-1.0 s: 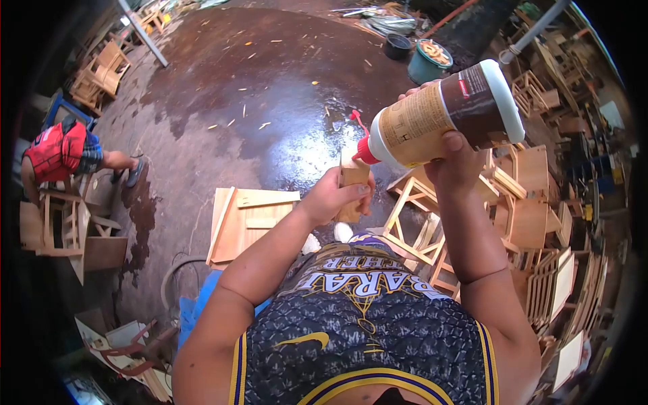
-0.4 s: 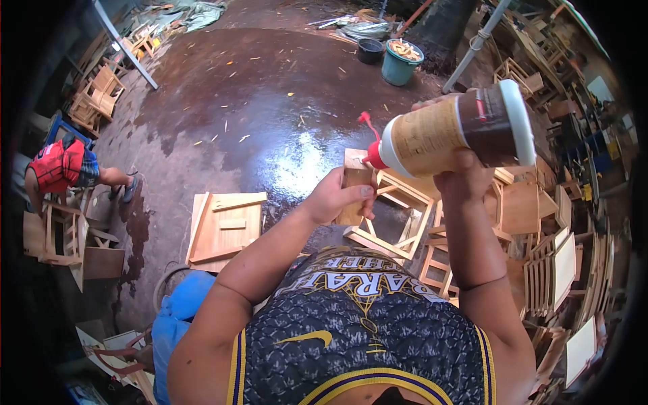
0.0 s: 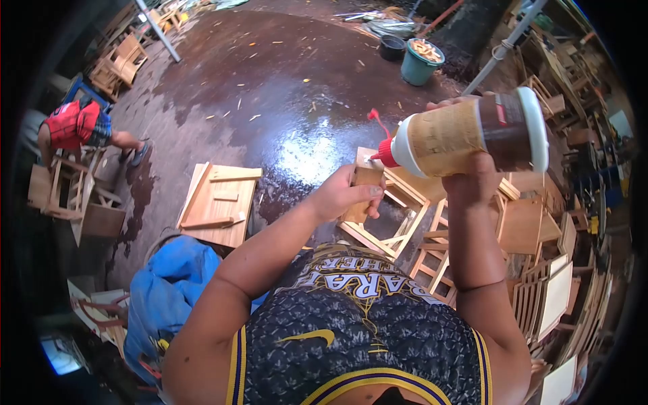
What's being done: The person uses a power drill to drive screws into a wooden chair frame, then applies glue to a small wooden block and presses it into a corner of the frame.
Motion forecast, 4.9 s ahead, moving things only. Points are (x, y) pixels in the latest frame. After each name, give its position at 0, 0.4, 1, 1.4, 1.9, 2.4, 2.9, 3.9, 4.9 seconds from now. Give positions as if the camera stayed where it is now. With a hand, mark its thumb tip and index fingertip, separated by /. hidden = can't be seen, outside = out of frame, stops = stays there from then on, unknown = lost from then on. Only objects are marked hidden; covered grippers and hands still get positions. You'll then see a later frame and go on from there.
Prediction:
glue bottle with red nozzle: (468, 136) (447, 124) (401, 96) (364, 151) (371, 168) (379, 178) (358, 153) (225, 204) (217, 204)
small wooden block: (364, 183) (332, 179) (282, 170) (275, 154) (286, 165) (287, 167) (278, 170) (174, 232) (209, 210)
left hand: (376, 189)/(380, 186) (344, 191)/(349, 181) (291, 179)/(304, 170) (260, 132)/(273, 137) (272, 145)/(285, 148) (272, 147)/(285, 150) (262, 151)/(274, 154) (171, 228)/(178, 220) (217, 209)/(218, 205)
right hand: (476, 160)/(469, 96) (458, 149)/(443, 80) (434, 83)/(416, 71) (366, 178)/(393, 100) (357, 200)/(381, 118) (370, 217)/(402, 121) (361, 178)/(371, 107) (221, 203)/(229, 204) (210, 203)/(201, 181)

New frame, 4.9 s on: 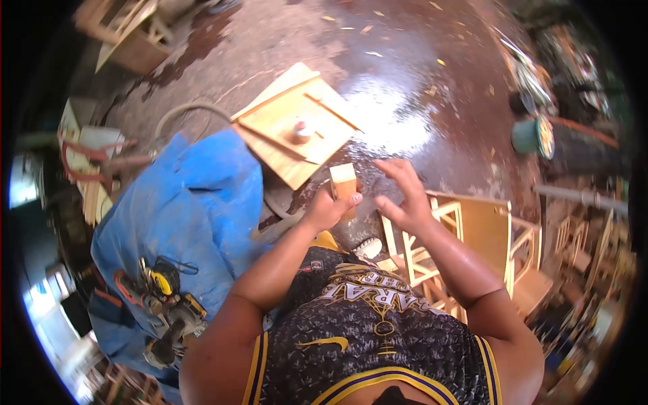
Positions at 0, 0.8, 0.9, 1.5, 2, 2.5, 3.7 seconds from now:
small wooden block: (344, 186) (506, 300) (506, 301) (509, 285) (511, 287) (512, 289) (519, 280)
left hand: (361, 198)/(360, 188) (500, 313)/(510, 300) (501, 314)/(512, 300) (504, 302)/(512, 286) (507, 303)/(512, 289) (510, 303)/(516, 289) (512, 294)/(516, 285)
right hand: (373, 200)/(379, 160) (490, 339)/(520, 311) (492, 337)/(523, 309) (490, 340)/(521, 306) (496, 345)/(523, 310) (509, 344)/(533, 307) (508, 337)/(533, 303)

